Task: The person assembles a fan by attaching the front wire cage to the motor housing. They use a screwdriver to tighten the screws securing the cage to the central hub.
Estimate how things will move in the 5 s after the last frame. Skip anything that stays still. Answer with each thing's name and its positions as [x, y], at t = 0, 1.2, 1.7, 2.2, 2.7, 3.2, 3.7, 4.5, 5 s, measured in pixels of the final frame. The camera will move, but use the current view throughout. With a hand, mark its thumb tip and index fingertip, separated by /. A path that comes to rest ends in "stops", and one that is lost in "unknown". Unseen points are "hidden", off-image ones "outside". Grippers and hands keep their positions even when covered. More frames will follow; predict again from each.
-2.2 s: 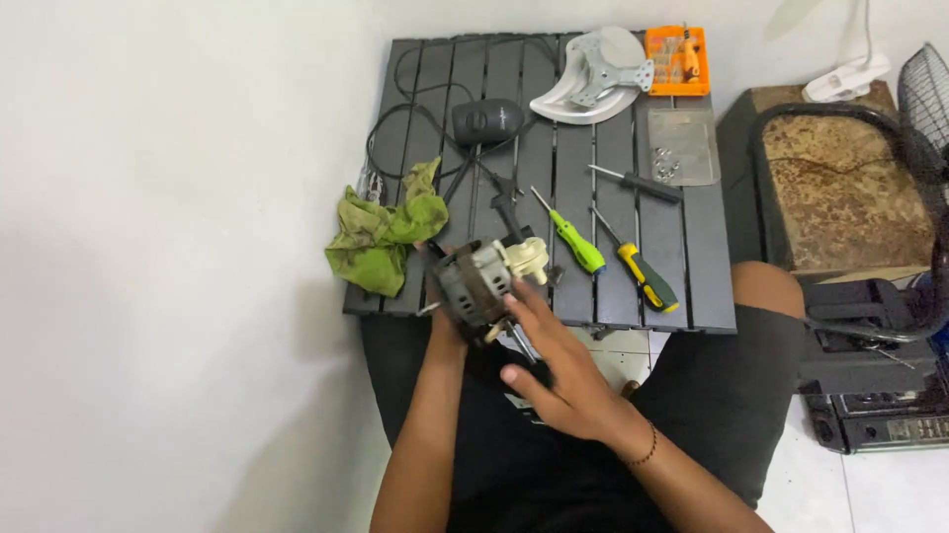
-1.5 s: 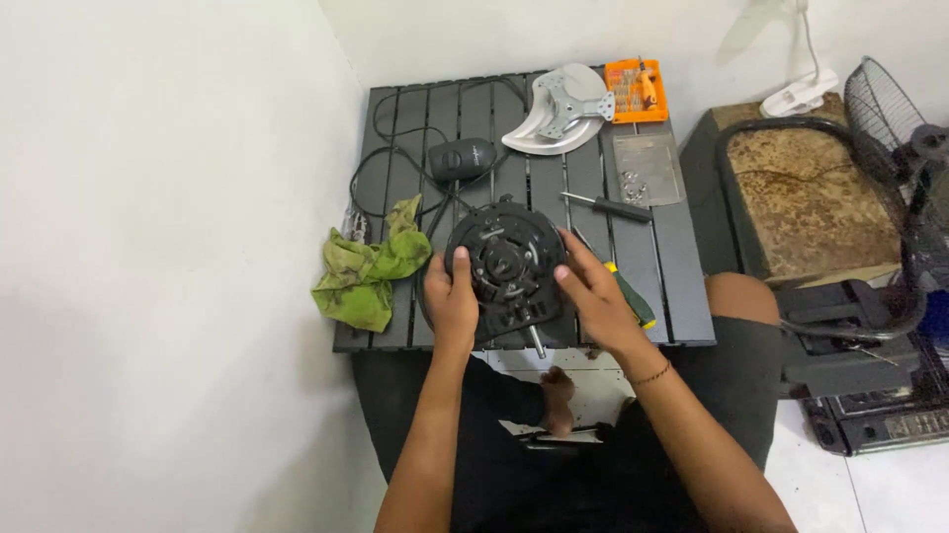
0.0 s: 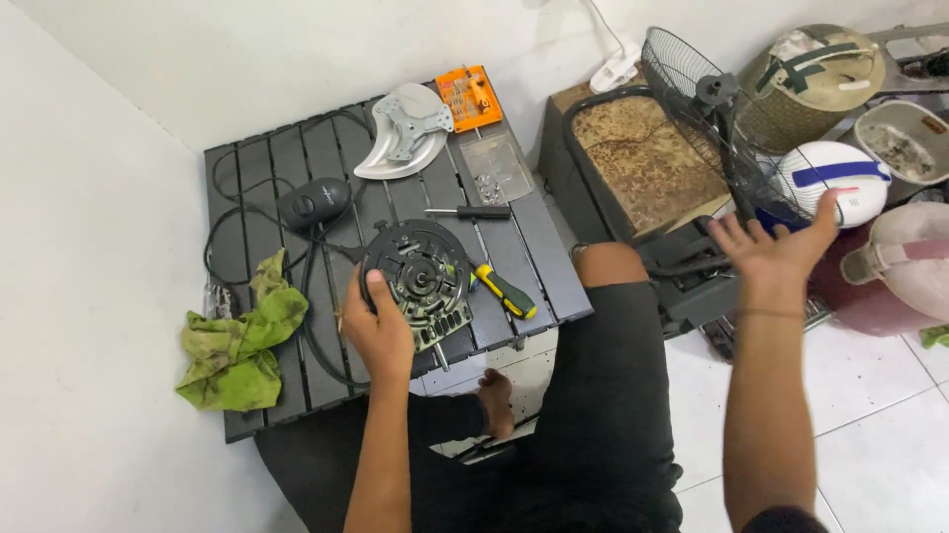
black fan motor housing: [417, 281] [367, 290] [369, 289] [381, 281] [364, 284] [380, 275] [408, 273] [364, 288] [380, 279]
round black wire fan cage: [715, 126] [735, 94] [746, 83] [726, 76] [682, 88] [611, 81] [585, 83] [393, 261] [386, 274]
left hand: [374, 276]/[368, 263] [311, 297]/[322, 290] [319, 290]/[314, 299] [335, 281]/[348, 272] [316, 287]/[342, 281] [332, 275]/[358, 270] [370, 264]/[382, 253] [318, 290]/[332, 269] [321, 291]/[340, 264]
right hand: [827, 192]/[784, 225] [749, 208]/[741, 198] [749, 219]/[765, 207] [749, 224]/[773, 199] [747, 259]/[739, 210] [692, 272]/[681, 231] [686, 280]/[680, 228] [563, 367]/[551, 303] [546, 372]/[539, 313]

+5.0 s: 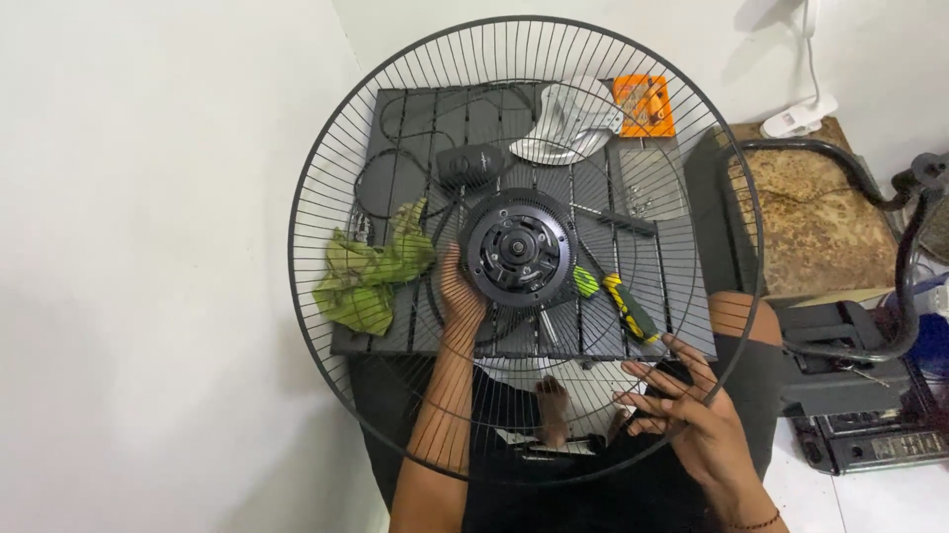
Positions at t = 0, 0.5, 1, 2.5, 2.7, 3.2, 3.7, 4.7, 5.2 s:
left hand: [452, 245]/[473, 226] [449, 244]/[477, 228] [449, 243]/[472, 228] [325, 396]/[360, 330] [370, 366]/[365, 335] stops
right hand: [662, 397]/[666, 336] [662, 390]/[667, 334] [664, 379]/[659, 332] [664, 377]/[659, 327] [665, 375]/[658, 330] [677, 373]/[665, 331] stops

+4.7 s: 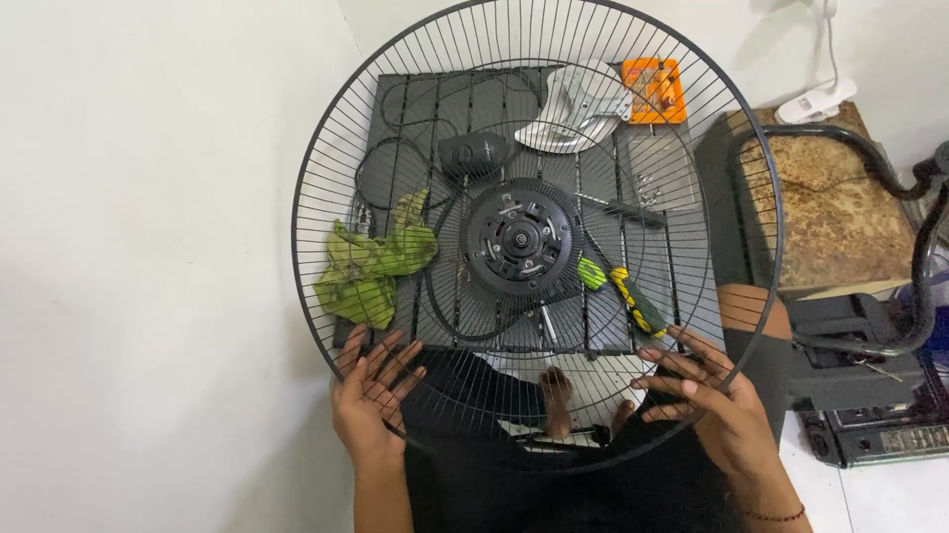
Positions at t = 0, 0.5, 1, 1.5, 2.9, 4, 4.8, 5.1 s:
small metal screw: hidden hidden hidden hidden [873, 110] [516, 191] [501, 200] [500, 200]
right hand: [681, 379]/[670, 330] [686, 375]/[671, 323] [779, 222]/[773, 224] [663, 167]/[656, 168] [838, 117]/[849, 112] [527, 199]/[516, 189] [507, 202]/[495, 198] [509, 202]/[498, 197]

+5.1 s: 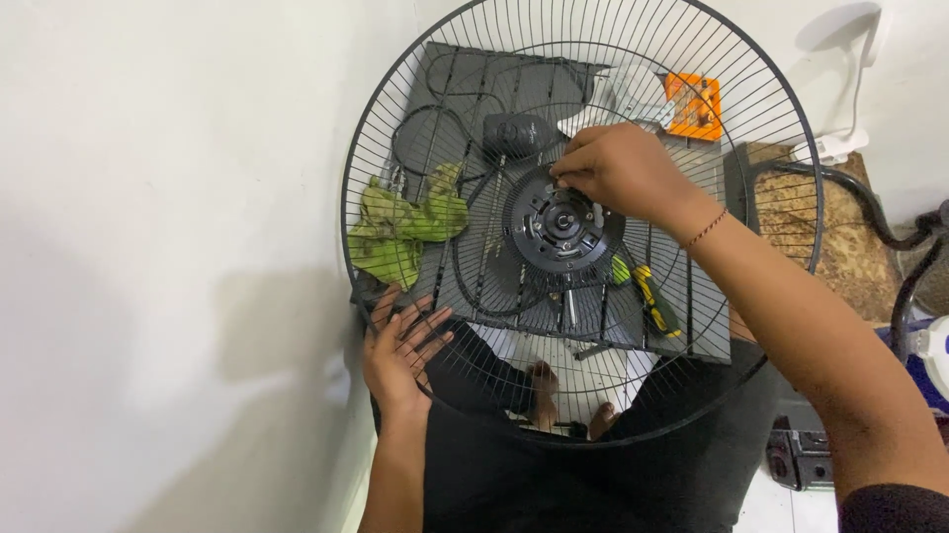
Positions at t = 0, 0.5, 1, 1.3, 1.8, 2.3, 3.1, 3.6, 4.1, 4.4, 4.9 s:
right hand: [563, 181]/[554, 174] [566, 183]/[556, 182] [567, 179]/[559, 180] [575, 180]/[567, 183] [566, 179]/[561, 182] [563, 184]/[565, 181] [562, 184]/[558, 178] [555, 182]/[559, 177] [556, 179]/[563, 173] [631, 192]/[627, 173] [700, 327]/[705, 304]

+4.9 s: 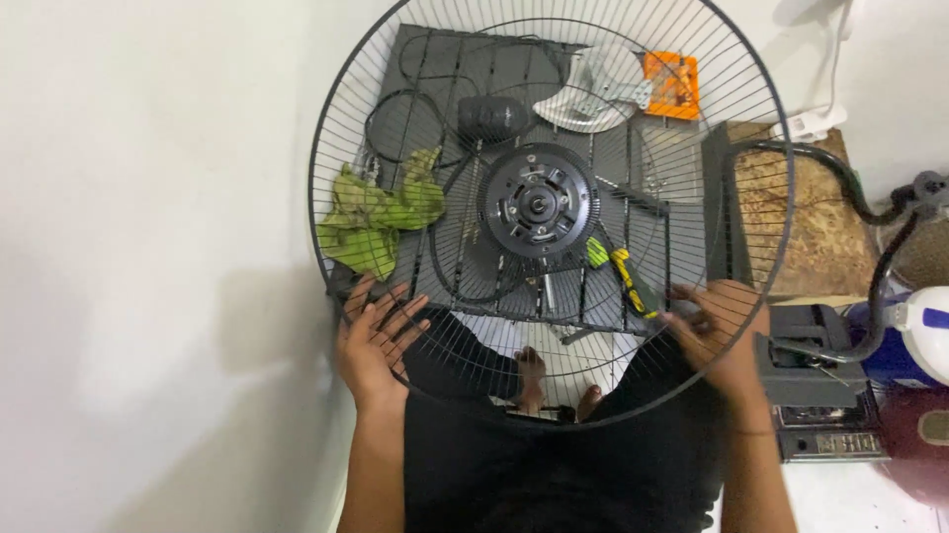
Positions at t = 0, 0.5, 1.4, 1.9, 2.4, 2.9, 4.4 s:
yellow and dark green screwdriver: [632, 278] [653, 271] [648, 135] [619, 129] [616, 129] [571, 118] [550, 103]
right hand: [676, 310]/[681, 287] [658, 282]/[669, 273] [651, 139]/[695, 95] [621, 132]/[653, 89] [619, 130]/[652, 83] [563, 127]/[579, 49] [534, 87]/[526, 47]

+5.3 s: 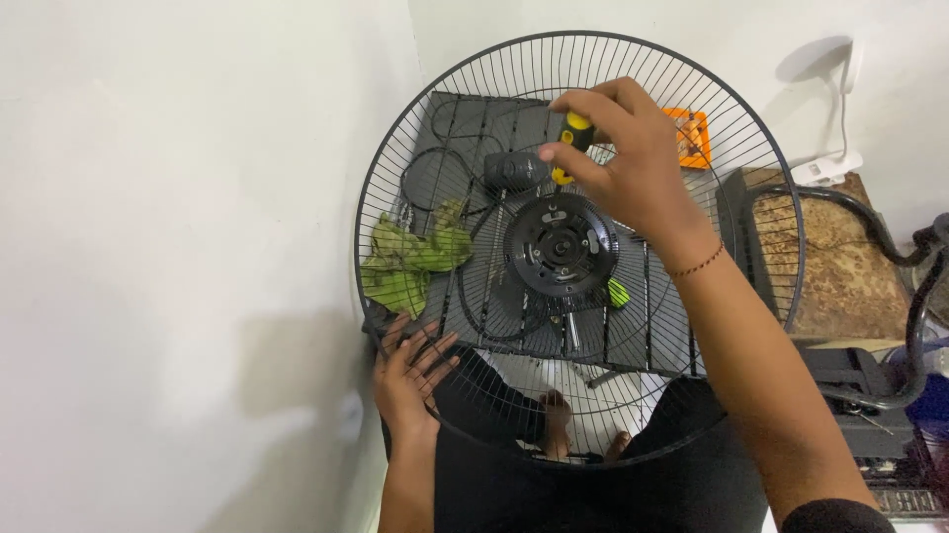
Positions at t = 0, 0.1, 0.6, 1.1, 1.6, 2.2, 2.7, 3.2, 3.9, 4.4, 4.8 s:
black fan motor housing: [560, 250] [560, 250] [560, 250] [560, 250] [560, 250] [560, 250] [560, 250] [560, 250] [560, 250] [560, 250] [598, 270]
round black wire fan cage: [571, 246] [573, 249] [569, 246] [568, 245] [568, 246] [571, 245] [570, 245] [572, 245] [572, 244] [573, 245] [603, 264]
yellow and dark green screwdriver: [571, 152] [566, 157] [565, 156] [563, 165] [571, 162] [570, 158] [558, 163] [568, 161] [575, 158] [580, 158] [778, 145]
left hand: [405, 344]/[411, 316] [405, 343]/[412, 315] [405, 342]/[411, 315] [405, 343]/[411, 316] [403, 345]/[412, 317] [406, 342]/[414, 316] [407, 341]/[415, 316] [411, 342]/[420, 321] [374, 355]/[414, 311] [473, 317]/[513, 294] [474, 307]/[555, 290]
right hand: [543, 148]/[548, 109] [555, 146]/[548, 107] [550, 149]/[545, 114] [557, 153]/[544, 123] [552, 158]/[561, 121] [548, 153]/[559, 120] [551, 158]/[538, 132] [561, 147]/[555, 123] [569, 153]/[560, 117] [573, 152]/[567, 115] [802, 150]/[837, 112]

